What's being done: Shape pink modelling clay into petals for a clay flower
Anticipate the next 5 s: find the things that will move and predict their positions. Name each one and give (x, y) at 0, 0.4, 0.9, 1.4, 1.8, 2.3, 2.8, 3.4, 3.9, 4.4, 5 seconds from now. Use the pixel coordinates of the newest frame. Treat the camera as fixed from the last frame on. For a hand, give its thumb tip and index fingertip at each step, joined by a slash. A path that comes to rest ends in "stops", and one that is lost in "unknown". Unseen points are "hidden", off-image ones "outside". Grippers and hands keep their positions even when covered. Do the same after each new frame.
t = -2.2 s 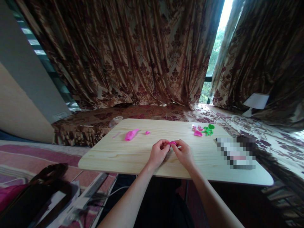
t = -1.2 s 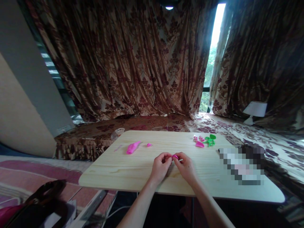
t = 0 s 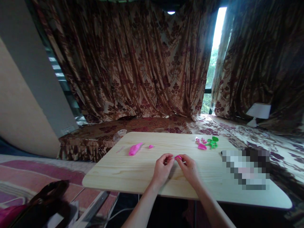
left hand: (174, 159)/(174, 156) (175, 161)/(176, 160) (174, 160)/(175, 160) (173, 160)/(174, 159) (174, 161)/(175, 158) (174, 160)/(175, 159) (176, 161)/(177, 161) (176, 161)/(178, 161) (175, 160)/(176, 160) (173, 158)/(174, 158) (172, 159)/(174, 158)

